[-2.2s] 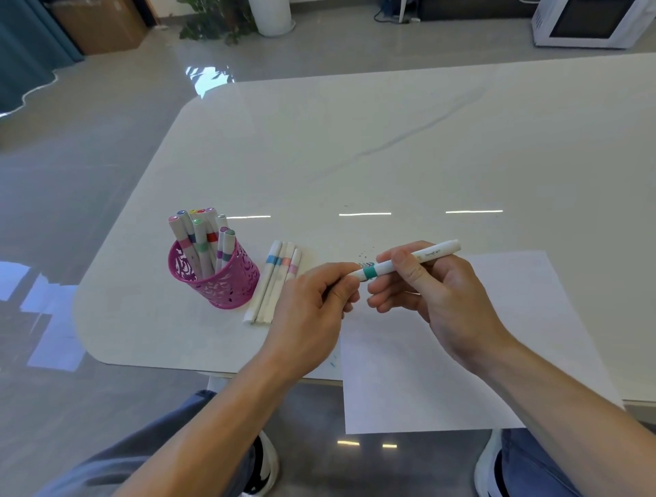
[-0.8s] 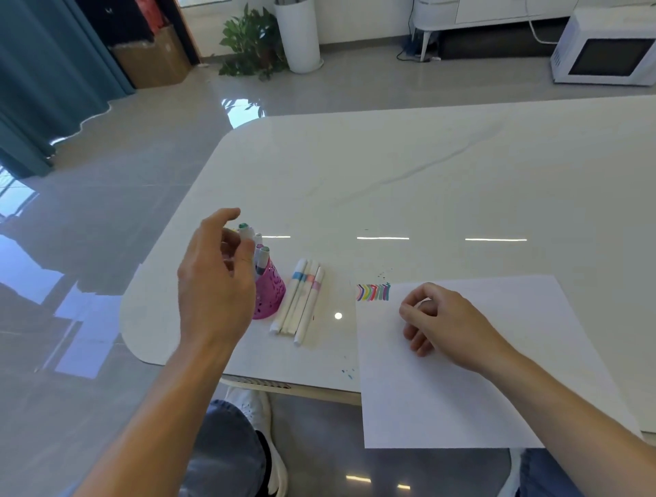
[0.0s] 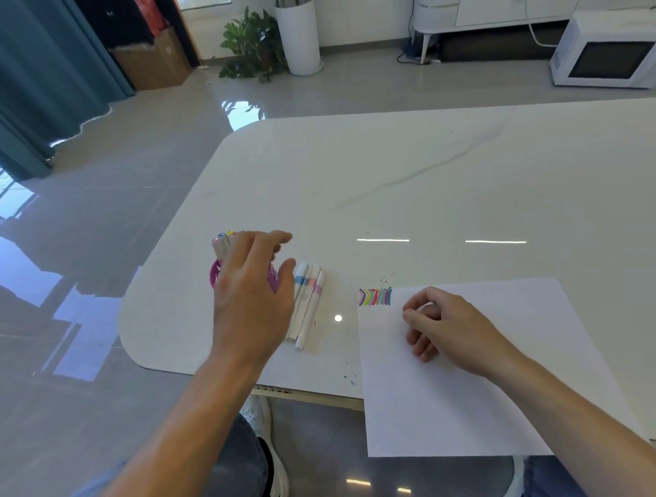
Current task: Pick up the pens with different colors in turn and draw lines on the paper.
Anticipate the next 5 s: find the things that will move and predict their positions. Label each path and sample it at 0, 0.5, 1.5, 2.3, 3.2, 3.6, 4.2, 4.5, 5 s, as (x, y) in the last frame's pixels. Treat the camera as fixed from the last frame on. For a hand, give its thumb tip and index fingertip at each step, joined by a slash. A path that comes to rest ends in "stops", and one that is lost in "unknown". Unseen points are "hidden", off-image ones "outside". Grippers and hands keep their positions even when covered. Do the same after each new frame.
white marker with lilac band: (311, 309) (323, 280) (410, 313) (413, 318) (421, 293) (417, 303) (436, 299) stops
white cap of lilac marker: hidden hidden hidden hidden (386, 321) (389, 333) stops
left hand: (290, 262)/(286, 237) (319, 305)/(320, 283) (392, 308)/(389, 291) (388, 307)/(397, 310) (384, 323)/(392, 315) (389, 335)/(396, 326) stops
right hand: (408, 314)/(408, 317) (409, 312)/(408, 315) (404, 287)/(403, 306) (395, 313)/(424, 328) (427, 290)/(420, 302) (429, 292)/(405, 281) (407, 291)/(424, 294) stops

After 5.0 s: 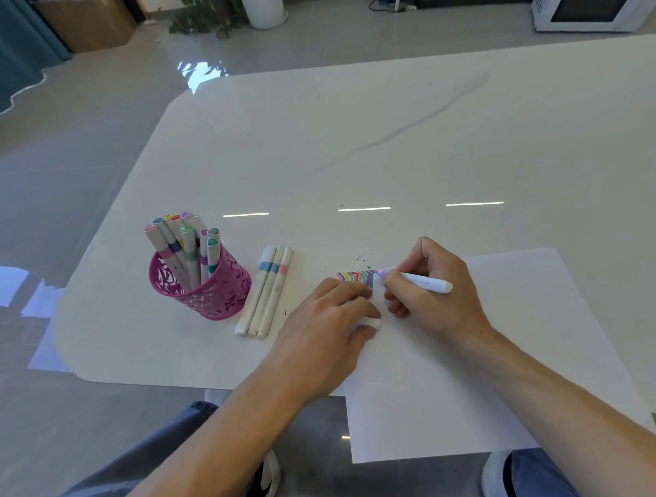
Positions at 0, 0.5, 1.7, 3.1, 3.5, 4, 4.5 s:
white marker with lilac band: (416, 281) (418, 281) (417, 282) (419, 283) (438, 266) (437, 252) (432, 265)
white cap of lilac marker: (371, 323) (372, 323) (371, 323) (371, 323) (371, 323) (364, 310) (364, 295)
left hand: (372, 324)/(378, 314) (372, 325)/(379, 313) (371, 324)/(378, 314) (372, 322)/(378, 312) (369, 322)/(374, 315) (361, 315)/(367, 305) (363, 300)/(375, 291)
right hand: (386, 273)/(405, 278) (387, 274)/(407, 278) (385, 274)/(407, 279) (388, 282)/(409, 284) (393, 263)/(419, 267) (416, 251)/(400, 262) (423, 270)/(418, 282)

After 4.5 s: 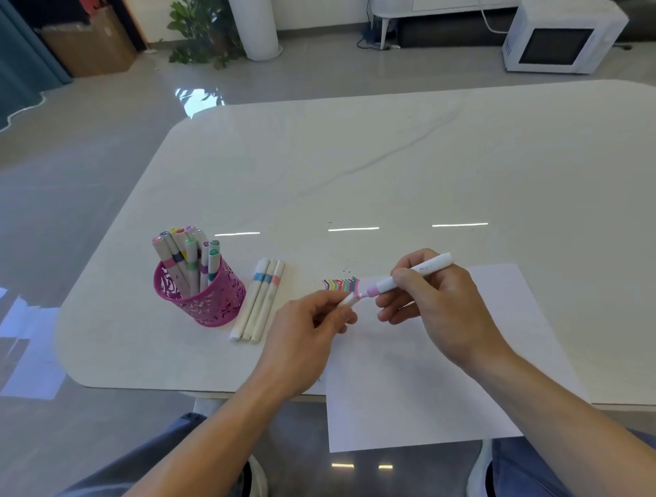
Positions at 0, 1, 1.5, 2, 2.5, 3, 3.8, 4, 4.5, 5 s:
white marker with lilac band: (408, 274) (390, 281) (373, 276) (226, 267) (171, 232) (185, 247) (202, 267) stops
white marker with coral pink band: (268, 302) (268, 302) (268, 302) (268, 302) (268, 302) (268, 302) (285, 276) (297, 292) (329, 281) (374, 296)
left hand: (348, 305)/(358, 296) (339, 293)/(355, 305) (334, 285)/(345, 289) (208, 233)/(220, 226) (169, 228)/(166, 203) (205, 252)/(200, 236) (273, 303)/(274, 284) (279, 302)/(280, 297) (327, 290)/(321, 295) (367, 294)/(367, 290)
right hand: (398, 276)/(393, 286) (385, 275)/(379, 289) (379, 268)/(364, 277) (382, 291)/(381, 290) (379, 310)/(378, 314) (378, 309)/(377, 314) (383, 303)/(392, 305) (383, 304)/(390, 306) (365, 292)/(365, 299) (366, 280)/(365, 292)

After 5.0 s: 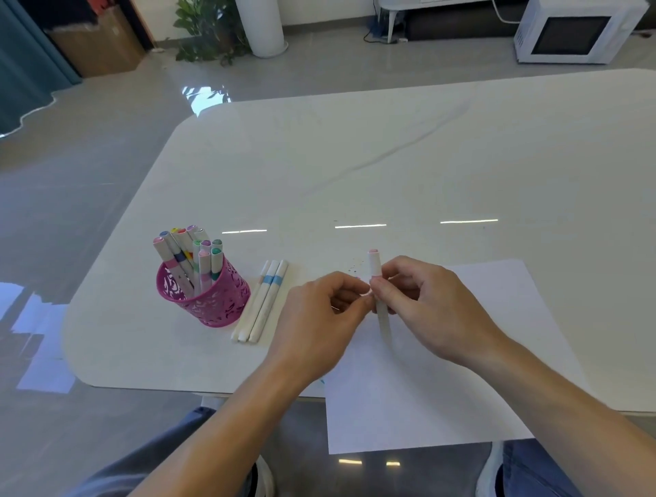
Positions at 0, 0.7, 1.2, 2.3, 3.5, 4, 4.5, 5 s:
white marker with coral pink band: (380, 297) (382, 311) (412, 292) (402, 286) (401, 289) stops
white cap of coral pink marker: hidden hidden (346, 306) (367, 332) stops
left hand: (373, 295)/(373, 290) (366, 307)/(364, 307) (348, 306)/(348, 305) (369, 335)/(371, 328) stops
right hand: (372, 280)/(371, 293) (370, 312)/(383, 321) (390, 286)/(414, 312) (382, 274)/(379, 270) (376, 281)/(399, 288) (378, 284)/(398, 290) (379, 288)/(402, 291) (381, 291)/(404, 292)

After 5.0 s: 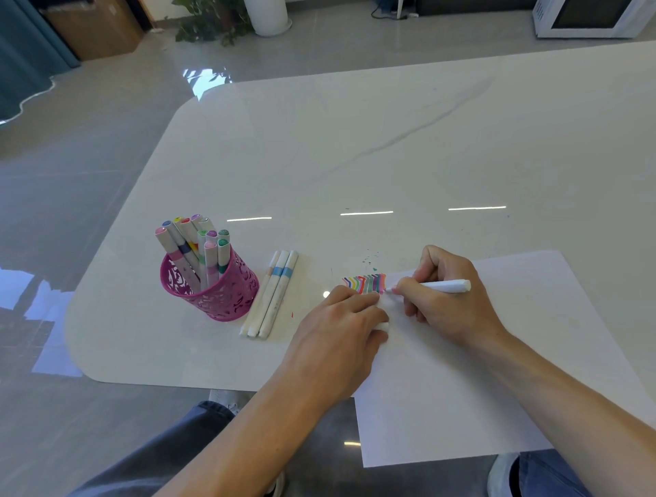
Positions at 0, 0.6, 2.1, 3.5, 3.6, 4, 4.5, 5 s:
white marker with coral pink band: (430, 287) (432, 286) (420, 267) (275, 253) (232, 223) (175, 221) (190, 237) (202, 251)
left hand: (383, 331)/(385, 324) (383, 331)/(385, 324) (373, 291)/(388, 279) (278, 231)/(277, 217) (235, 221)/(236, 200) (184, 226)/(170, 190) (215, 247)/(214, 236) (247, 253)/(244, 233)
right hand: (399, 284)/(424, 285) (397, 285)/(423, 286) (411, 261)/(410, 279) (409, 291)/(411, 281) (416, 293)/(416, 284) (417, 299)/(417, 292) (413, 298)/(414, 292) (412, 298)/(413, 292)

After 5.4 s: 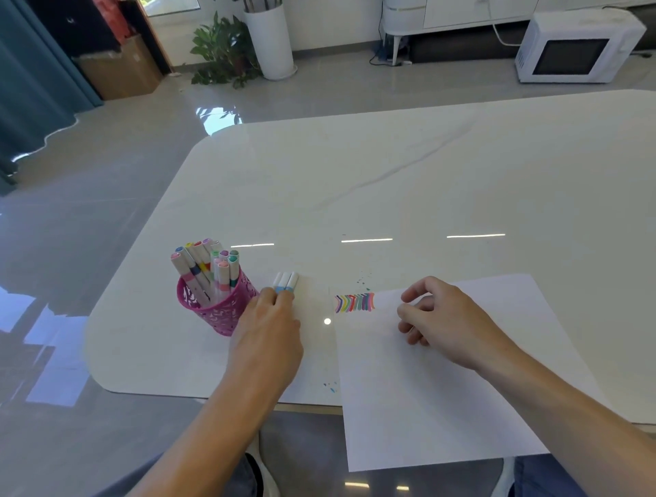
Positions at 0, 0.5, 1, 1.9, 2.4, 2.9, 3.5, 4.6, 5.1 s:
white marker with light blue band: (291, 284) (307, 294) (363, 302) (389, 318) (401, 326) (405, 298) (422, 295) (408, 304) (409, 304)
left hand: (293, 311)/(289, 290) (300, 306)/(298, 293) (367, 302)/(366, 282) (374, 317)/(369, 318) (367, 328)/(376, 324) (370, 324)/(368, 323) (373, 336)/(372, 335) stops
right hand: (402, 307)/(403, 302) (398, 309)/(399, 305) (375, 294)/(366, 300) (381, 321)/(394, 333) (378, 322)/(423, 342) (410, 298)/(389, 293) (396, 278)/(391, 294) (389, 299)/(401, 301) (389, 301)/(401, 302)

